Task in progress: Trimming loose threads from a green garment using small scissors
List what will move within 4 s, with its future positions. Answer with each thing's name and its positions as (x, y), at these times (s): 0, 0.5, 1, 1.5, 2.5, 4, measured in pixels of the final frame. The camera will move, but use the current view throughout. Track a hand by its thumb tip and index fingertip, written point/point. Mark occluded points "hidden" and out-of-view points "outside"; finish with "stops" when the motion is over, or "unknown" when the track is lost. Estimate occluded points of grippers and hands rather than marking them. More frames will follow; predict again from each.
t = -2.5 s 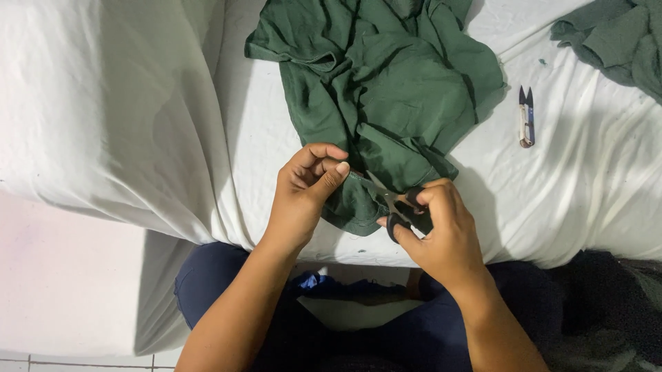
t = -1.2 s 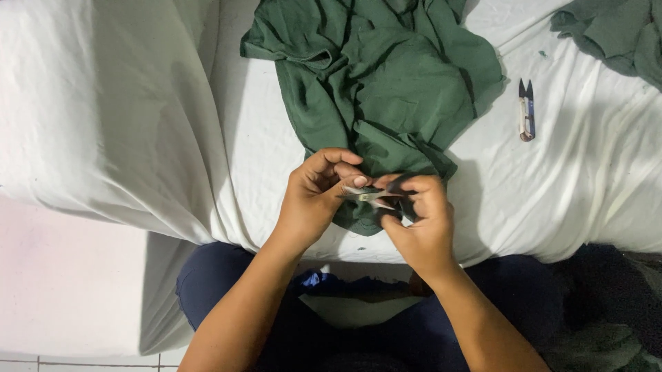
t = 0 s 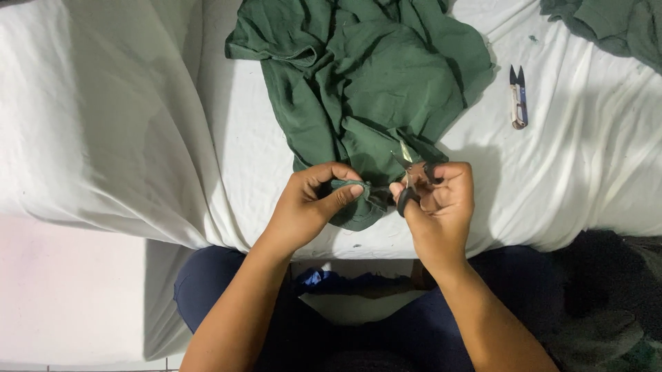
black-handled scissors: (411, 175) (372, 191) (373, 189) (374, 188) (380, 193) (370, 192)
left hand: (361, 189)/(362, 181) (340, 170)/(341, 166) (342, 171)/(342, 167) (341, 170)/(342, 166) (365, 190)/(367, 187) (334, 168)/(339, 167)
right hand: (395, 184)/(429, 175) (374, 209)/(398, 201) (385, 209)/(405, 199) (383, 206)/(405, 196) (375, 196)/(404, 200) (369, 213)/(394, 205)

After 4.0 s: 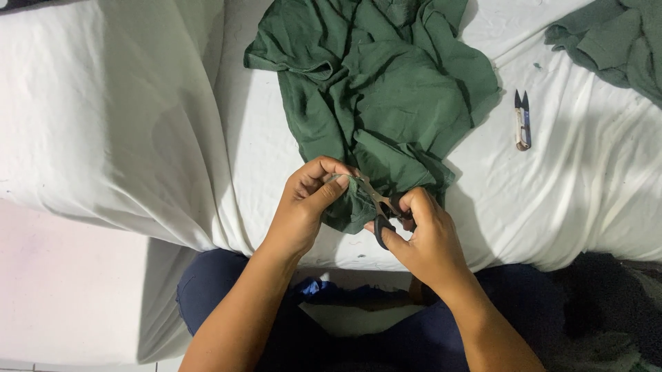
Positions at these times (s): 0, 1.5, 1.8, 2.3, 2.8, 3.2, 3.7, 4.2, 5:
black-handled scissors: (379, 202) (445, 179) (459, 175) (456, 175) (457, 181) (382, 239) (408, 204) (396, 210) (380, 222)
left hand: (348, 176)/(352, 175) (387, 197)/(384, 196) (380, 206)/(378, 212) (376, 197)/(378, 201) (398, 244)/(390, 259) (356, 197)/(359, 182) (354, 194)/(355, 169) (352, 190)/(359, 175) (366, 197)/(353, 164)
right hand: (376, 222)/(402, 216) (415, 194)/(435, 196) (426, 189)/(444, 192) (419, 191)/(434, 190) (422, 196)/(442, 198) (359, 250)/(386, 246) (383, 214)/(410, 215) (379, 205)/(408, 216) (376, 226)/(402, 228)

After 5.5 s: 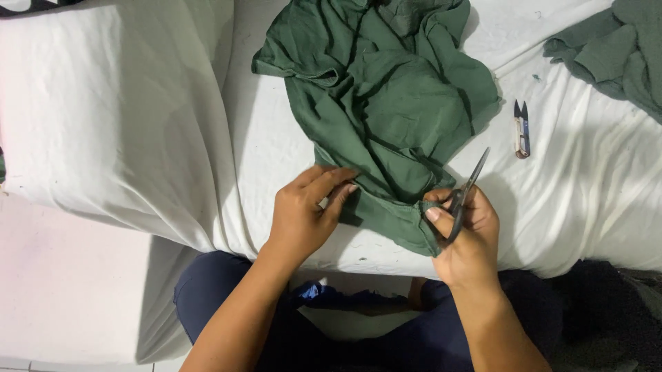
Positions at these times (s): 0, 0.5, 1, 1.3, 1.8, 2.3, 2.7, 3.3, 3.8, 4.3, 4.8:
green shirt: (380, 112) (384, 113) (385, 112) (393, 111) (391, 116) (388, 117) (388, 117) (389, 116) (388, 117) (387, 115) (375, 113)
black-handled scissors: (465, 191) (468, 183) (431, 202) (438, 204) (439, 199) (436, 201) (432, 204) (442, 204) (436, 203) (429, 201) (354, 230)
left hand: (356, 186)/(358, 175) (338, 181)/(346, 189) (341, 182)/(350, 189) (350, 200)/(357, 209) (390, 218)/(385, 192) (374, 202)/(376, 198) (377, 199)/(378, 200) (386, 212)/(384, 195) (375, 204)/(381, 202) (332, 175)/(336, 172) (269, 154)/(276, 159)
right hand: (426, 211)/(449, 208) (433, 196)/(451, 198) (393, 208)/(428, 189) (396, 212)/(426, 194) (401, 209)/(421, 192) (400, 217)/(421, 194) (401, 213)/(428, 194) (406, 210)/(432, 194) (405, 212)/(431, 195) (430, 200)/(446, 192) (332, 242)/(368, 206)

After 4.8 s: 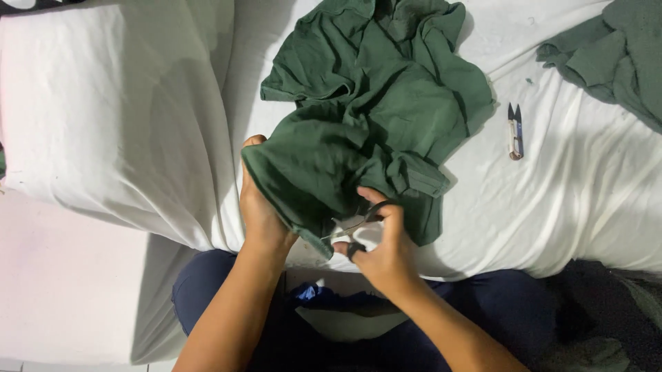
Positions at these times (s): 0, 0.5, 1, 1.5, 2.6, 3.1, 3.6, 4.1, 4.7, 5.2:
green shirt: (372, 114) (376, 116) (380, 119) (385, 117) (382, 116) (383, 114) (383, 117) (384, 119) stops
black-handled scissors: (352, 228) (418, 214) (485, 207) (388, 224) (375, 220) (360, 177) (400, 240) (368, 174) (430, 167) (371, 174)
left hand: (268, 153)/(275, 157) (276, 152)/(275, 159) (318, 181)/(311, 158) (330, 211)/(318, 150) (334, 194)/(324, 154) (340, 196)/(326, 148) (318, 188)/(304, 142) (307, 166)/(290, 142) (289, 163)/(284, 136) (292, 165)/(296, 140)
right hand: (329, 240)/(365, 205) (390, 205)/(422, 206) (447, 211)/(491, 191) (361, 231)/(398, 213) (347, 207)/(380, 201) (348, 167)/(369, 164) (376, 268)/(386, 240) (372, 178)/(387, 163) (405, 159)/(436, 158) (376, 179)/(388, 164)

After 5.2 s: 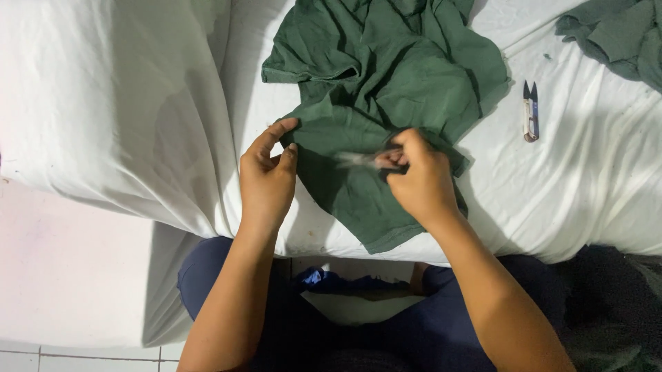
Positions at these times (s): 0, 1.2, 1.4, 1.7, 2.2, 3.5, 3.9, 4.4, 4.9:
green shirt: (385, 105) (388, 107) (387, 106) (388, 107) (387, 105) (423, 105) (413, 91) (385, 92) (383, 97)
black-handled scissors: (374, 160) (422, 153) (394, 170) (373, 165) (388, 222) (594, 169) (417, 172) (467, 148) (480, 151)
left hand: (292, 152)/(296, 125) (272, 157)/(294, 129) (276, 158)/(295, 130) (277, 155)/(296, 134) (300, 146)/(305, 140) (349, 122)/(353, 76) (301, 91)/(310, 72) (294, 157)/(293, 151) (363, 177)/(353, 148)
right hand: (380, 165)/(393, 149) (401, 157)/(429, 149) (384, 160)/(397, 160) (383, 161)/(395, 161) (363, 247)/(377, 218) (513, 181)/(550, 172) (412, 197)/(441, 163) (475, 167)/(490, 139) (455, 171)/(488, 154)

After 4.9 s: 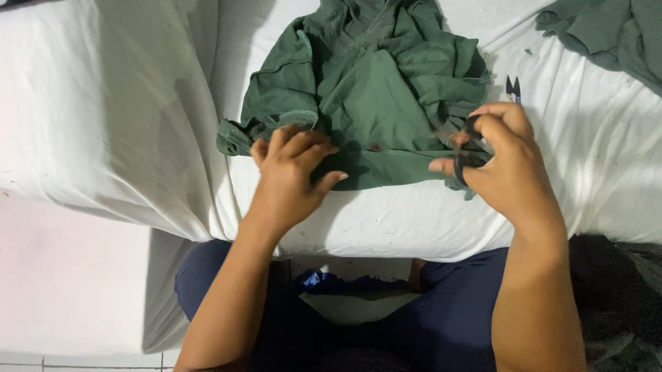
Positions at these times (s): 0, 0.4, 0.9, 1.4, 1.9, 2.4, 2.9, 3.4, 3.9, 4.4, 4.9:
black-handled scissors: (458, 147) (432, 150) (422, 147) (412, 144) (407, 141) (422, 135) (420, 141) (424, 144) (414, 144) (364, 156) (423, 152)
left hand: (346, 176)/(334, 149) (363, 161)/(358, 148) (360, 164)/(355, 165) (371, 172)/(369, 157) (382, 169)/(380, 164) (383, 246)/(366, 239) (356, 169)/(353, 153) (352, 151)/(352, 156) (374, 284)/(387, 253) (317, 182)/(316, 161) (319, 156)/(305, 153)
right hand: (435, 168)/(466, 149) (406, 175)/(428, 114) (392, 162)/(410, 137) (392, 168)/(410, 122) (391, 162)/(414, 116) (400, 156)/(417, 117) (399, 164)/(429, 110) (397, 166)/(416, 146) (393, 163)/(401, 163) (368, 174)/(382, 145) (401, 152)/(442, 142)

